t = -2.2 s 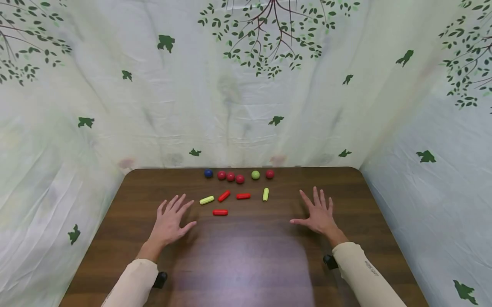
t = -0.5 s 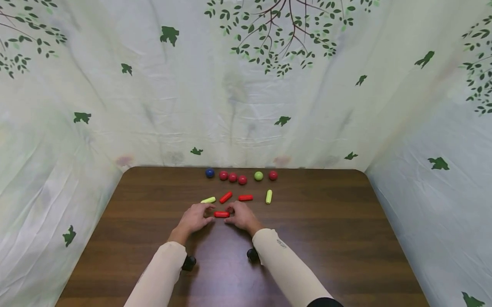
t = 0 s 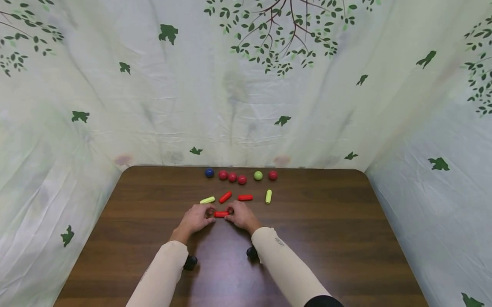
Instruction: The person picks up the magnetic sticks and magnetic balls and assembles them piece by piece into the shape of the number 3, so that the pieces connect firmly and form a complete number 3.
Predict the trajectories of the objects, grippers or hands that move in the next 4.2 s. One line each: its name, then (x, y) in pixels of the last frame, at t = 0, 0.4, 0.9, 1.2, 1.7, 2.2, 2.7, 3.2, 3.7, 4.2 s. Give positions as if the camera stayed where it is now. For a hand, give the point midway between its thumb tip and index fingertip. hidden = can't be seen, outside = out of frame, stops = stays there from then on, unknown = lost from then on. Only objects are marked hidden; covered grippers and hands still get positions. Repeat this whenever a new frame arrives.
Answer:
red magnetic stick: (221, 214) (226, 219) (235, 228) (237, 238) (242, 252) (246, 257) stops
left hand: (209, 215) (218, 220) (226, 230) (227, 239) (232, 255) (237, 259) stops
right hand: (219, 216) (223, 219) (231, 230) (234, 239) (240, 253) (244, 257) stops

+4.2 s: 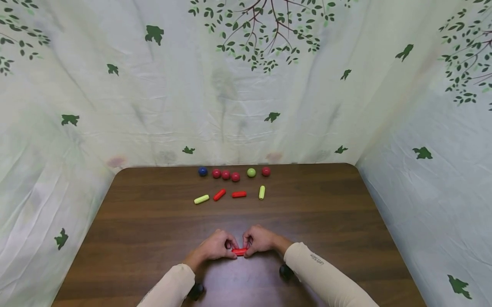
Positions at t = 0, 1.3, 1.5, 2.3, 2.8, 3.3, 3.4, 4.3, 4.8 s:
red magnetic ball: (266, 171) (266, 171) (266, 171) (266, 171) (266, 171) (267, 173) (268, 175) (278, 210) (268, 231)
right hand: (238, 253) (238, 253) (239, 250) (262, 186) (257, 172) (257, 175) (258, 176) (270, 211) (259, 232)

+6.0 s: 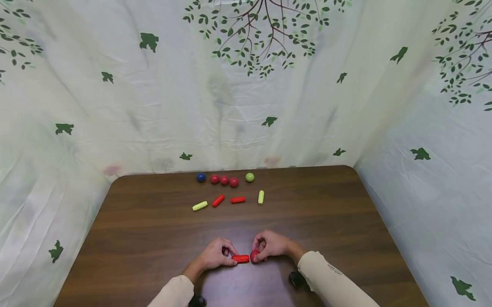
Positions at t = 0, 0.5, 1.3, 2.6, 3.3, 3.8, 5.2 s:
left hand: (231, 260) (231, 260) (231, 259) (232, 259) (206, 217) (191, 179) (193, 182)

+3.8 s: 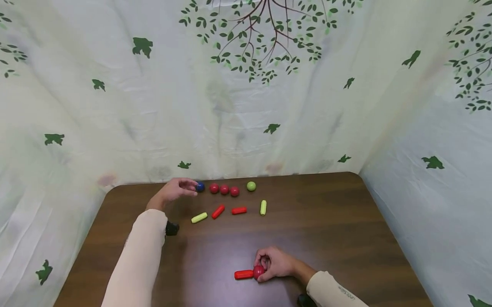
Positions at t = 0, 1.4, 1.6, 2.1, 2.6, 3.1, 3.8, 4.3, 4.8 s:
blue magnetic ball: (200, 187) (194, 192) (193, 196) (193, 229) (204, 257) (216, 276) (224, 276) stops
left hand: (190, 189) (191, 191) (189, 196) (190, 229) (200, 258) (211, 278) (218, 278) (221, 278) (223, 279)

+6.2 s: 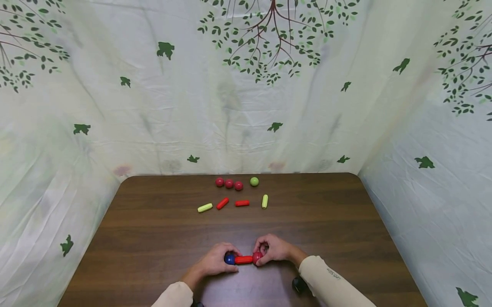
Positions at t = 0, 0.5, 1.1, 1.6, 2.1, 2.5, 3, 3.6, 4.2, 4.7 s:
yellow-green magnetic stick: (264, 201) (264, 201) (264, 201) (264, 201) (264, 201) (264, 201) (264, 201) (264, 206) (263, 217) (261, 232)
right hand: (248, 259) (249, 259) (248, 259) (248, 258) (255, 230) (258, 205) (255, 200) (256, 204) (254, 215) (252, 229)

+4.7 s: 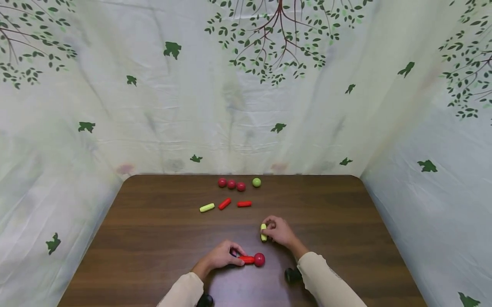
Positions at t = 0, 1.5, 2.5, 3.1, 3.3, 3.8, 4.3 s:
yellow-green magnetic stick: (264, 232) (259, 240) stops
right hand: (254, 229) (251, 236) (251, 235) (255, 229) (257, 222) (258, 200) (251, 186)

